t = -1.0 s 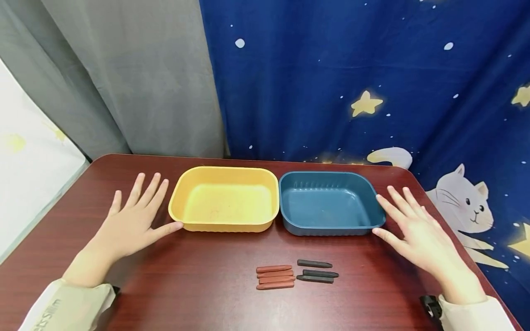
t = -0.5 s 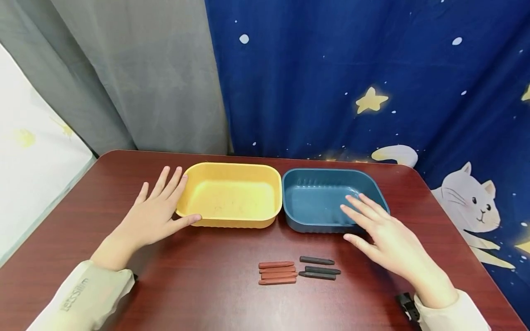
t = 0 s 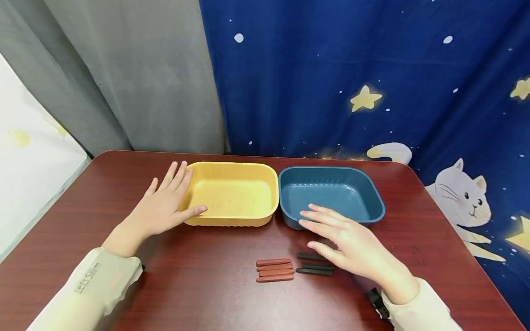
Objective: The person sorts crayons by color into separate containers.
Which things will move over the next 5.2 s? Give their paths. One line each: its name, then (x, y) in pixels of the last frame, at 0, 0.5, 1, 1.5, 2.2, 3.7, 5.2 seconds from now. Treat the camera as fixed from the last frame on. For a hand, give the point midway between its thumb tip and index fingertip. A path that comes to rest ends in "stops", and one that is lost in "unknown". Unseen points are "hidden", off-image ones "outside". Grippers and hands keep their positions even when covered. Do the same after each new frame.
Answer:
red-brown crayon: (273, 262) (273, 262) (273, 262) (272, 262) (266, 256) (227, 204) hidden
right hand: (299, 237) (272, 254) (271, 264) (274, 263) (268, 258) (228, 206) (236, 209)

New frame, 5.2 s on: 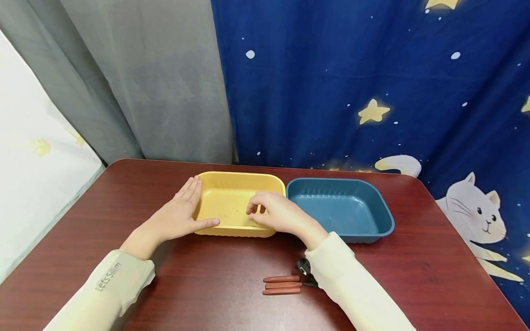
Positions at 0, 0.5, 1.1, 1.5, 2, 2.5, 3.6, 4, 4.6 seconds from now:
red-brown crayon: (282, 279) (282, 279) (282, 279) (282, 279) (279, 279) (268, 246) (243, 215) (243, 217) (245, 221)
right hand: (244, 217) (260, 244) (276, 274) (279, 280) (279, 280) (267, 249) (242, 218) stops

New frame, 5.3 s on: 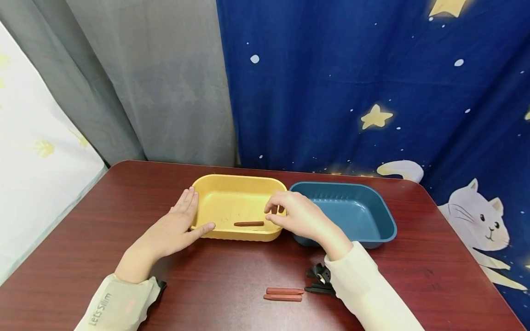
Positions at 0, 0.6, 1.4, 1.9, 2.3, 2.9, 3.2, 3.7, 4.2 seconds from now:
red-brown crayon: (285, 291) (285, 291) (285, 291) (285, 291) (283, 292) (281, 282) (275, 263) (259, 230) (247, 217)
right hand: (261, 217) (274, 252) (278, 294) (283, 296) (282, 295) (280, 284) (275, 266) (258, 232) (245, 219)

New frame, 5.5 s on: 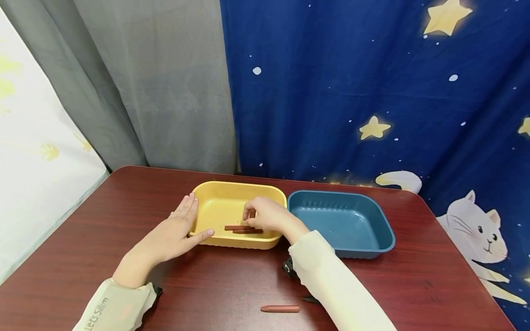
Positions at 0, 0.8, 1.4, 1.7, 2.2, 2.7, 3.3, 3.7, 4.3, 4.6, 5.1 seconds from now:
red-brown crayon: (280, 309) (280, 309) (280, 309) (280, 309) (280, 309) (278, 306) (270, 288) (264, 268) (251, 240) (244, 227) (243, 220)
right hand: (241, 224) (263, 232) (274, 281) (274, 296) (277, 312) (276, 309) (269, 290) (262, 271) (249, 243) (243, 231) (242, 222)

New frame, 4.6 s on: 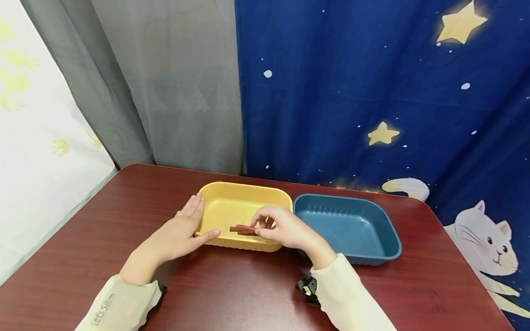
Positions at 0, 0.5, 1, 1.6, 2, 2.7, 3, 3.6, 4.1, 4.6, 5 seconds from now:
right hand: (249, 232) (247, 224) (249, 227) (248, 227) (252, 226) (320, 225) (349, 221) unknown

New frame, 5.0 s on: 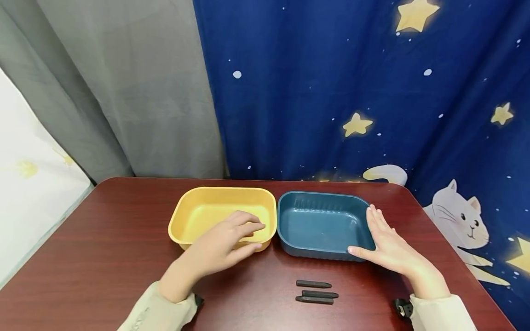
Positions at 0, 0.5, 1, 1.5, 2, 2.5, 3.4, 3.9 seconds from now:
black crayon: (314, 284) (314, 284) (314, 284) (315, 285) (314, 285) (317, 283) (318, 240) (314, 236)
left hand: (258, 239) (296, 265) (306, 285) (297, 287) (296, 286) (299, 285) (304, 242) (301, 237)

